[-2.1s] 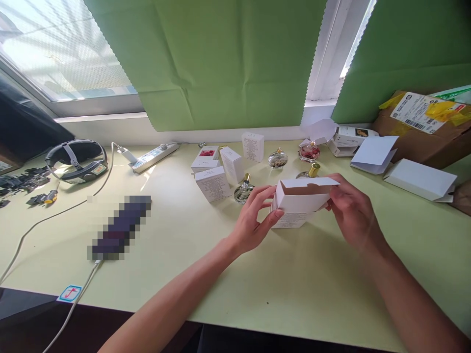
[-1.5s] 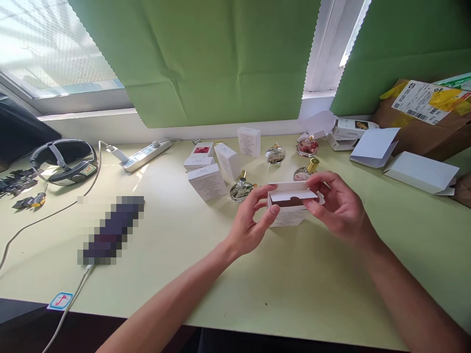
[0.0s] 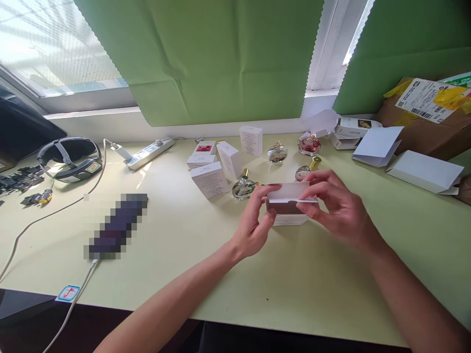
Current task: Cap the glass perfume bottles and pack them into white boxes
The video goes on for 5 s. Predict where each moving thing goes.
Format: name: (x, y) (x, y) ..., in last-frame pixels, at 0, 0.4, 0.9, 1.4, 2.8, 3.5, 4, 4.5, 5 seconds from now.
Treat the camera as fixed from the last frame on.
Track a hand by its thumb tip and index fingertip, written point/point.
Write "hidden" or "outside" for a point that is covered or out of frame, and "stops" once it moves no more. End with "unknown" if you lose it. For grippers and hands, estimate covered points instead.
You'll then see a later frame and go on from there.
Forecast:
pinkish glass perfume bottle with gold cap: (306, 173) (306, 173) (306, 173) (306, 173) (311, 176) (313, 186) (294, 192) (286, 197) (286, 199)
left hand: (275, 211)/(281, 191) (279, 218)/(283, 192) (280, 218)/(281, 192) (281, 219)/(284, 192) (273, 211)/(283, 190) (276, 214)/(282, 189) (277, 213)/(281, 194) (278, 209)/(282, 184) (282, 207)/(283, 192)
right hand: (301, 207)/(303, 197) (302, 202)/(302, 198) (297, 216)/(293, 187) (294, 214)/(291, 188) (310, 179)/(314, 171) (318, 196)/(319, 178) (304, 198)/(302, 185) (298, 202)/(294, 187) (297, 206)/(288, 188)

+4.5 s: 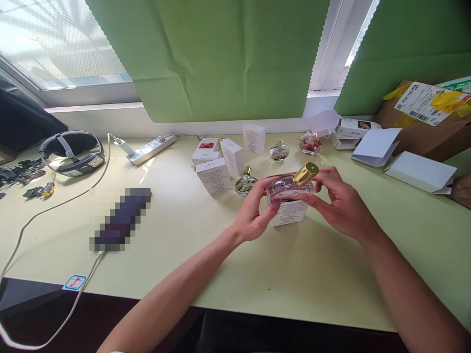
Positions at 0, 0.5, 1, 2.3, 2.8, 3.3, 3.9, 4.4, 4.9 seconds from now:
white perfume box with printed text: (288, 211) (288, 211) (290, 211) (289, 210) (289, 206) (290, 204) (281, 193) (278, 192) (283, 196)
pinkish glass perfume bottle with gold cap: (291, 190) (290, 193) (292, 197) (290, 204) hidden hidden hidden hidden hidden
left hand: (281, 203)/(285, 180) (285, 201)/(286, 188) (287, 205)/(290, 195) (273, 203)/(286, 203) (279, 202)/(277, 191) (281, 205)/(289, 193) (267, 179)/(269, 174) (262, 175)/(266, 173) (267, 180)/(270, 176)
right hand: (301, 197)/(296, 183) (299, 201)/(291, 183) (295, 202)/(291, 195) (305, 196)/(290, 188) (304, 192)/(298, 178) (306, 197)/(289, 188) (297, 215)/(285, 185) (297, 216)/(289, 180) (300, 216)/(291, 178)

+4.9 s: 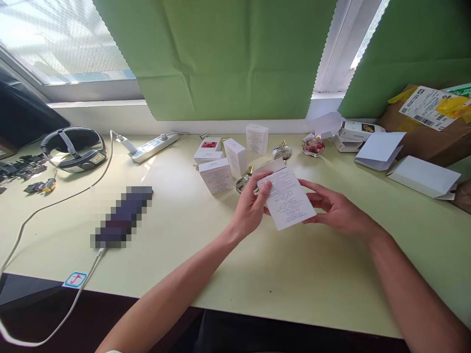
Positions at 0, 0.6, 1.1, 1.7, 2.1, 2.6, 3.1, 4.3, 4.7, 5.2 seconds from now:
white perfume box with printed text: (286, 198) (293, 203) (296, 204) (297, 203) (294, 204) stops
left hand: (270, 182)/(273, 177) (286, 206)/(291, 186) (284, 204)/(295, 194) (283, 203)/(286, 195) (282, 200)/(291, 195) (281, 200)/(293, 197) (282, 204)/(295, 199) (277, 204)/(297, 203) (277, 205)/(297, 204) (278, 208)/(297, 203)
right hand: (303, 218)/(294, 180) (301, 215)/(291, 199) (309, 198)/(297, 187) (315, 189)/(306, 185) (312, 201)/(306, 195) (312, 202)/(304, 199) (315, 205)/(305, 199) (308, 207)/(304, 203) stops

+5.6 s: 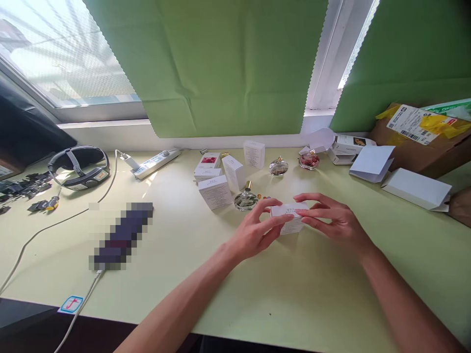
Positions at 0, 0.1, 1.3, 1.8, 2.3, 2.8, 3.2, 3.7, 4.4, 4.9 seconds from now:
left hand: (277, 226)/(294, 218) (278, 226)/(294, 218) (277, 223)/(290, 209) (275, 222)/(289, 209) (275, 223)/(292, 210) stops
right hand: (305, 219)/(295, 213) (305, 219)/(295, 214) (311, 211)/(312, 206) (314, 209)/(311, 198) (311, 208)/(308, 199) (305, 211)/(305, 200) (307, 214)/(307, 205) (307, 211)/(310, 206) (309, 212)/(304, 208) (310, 214)/(308, 215)

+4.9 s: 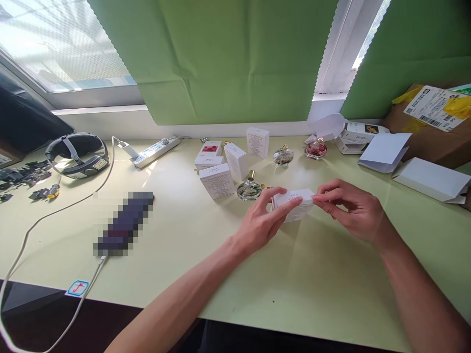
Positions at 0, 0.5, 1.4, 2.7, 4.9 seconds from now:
white perfume box with printed text: (294, 206) (293, 206) (290, 206) (251, 150) (251, 150)
white box with yellow flower picture: (364, 131) (364, 131) (364, 131) (361, 126) (357, 121)
left hand: (282, 213)/(301, 201) (281, 212)/(300, 203) (279, 213)/(298, 201) (291, 232)/(301, 223) (286, 227)/(295, 220)
right hand: (318, 204)/(315, 205) (320, 209)/(313, 207) (304, 210)/(294, 197) (361, 131)/(369, 127) (355, 125)/(367, 115)

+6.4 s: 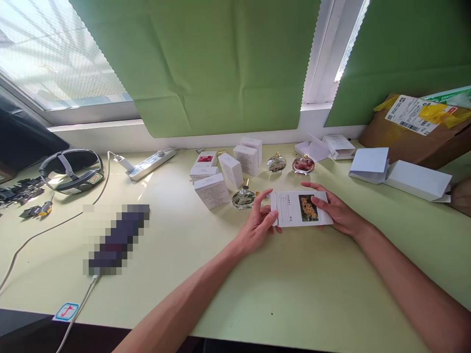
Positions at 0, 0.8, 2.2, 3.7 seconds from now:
white box with yellow flower picture: (302, 208) (303, 210) (302, 211) (304, 221)
left hand: (277, 213)/(272, 191) (277, 212)/(274, 196) (276, 213)/(275, 199) (292, 237)/(288, 211)

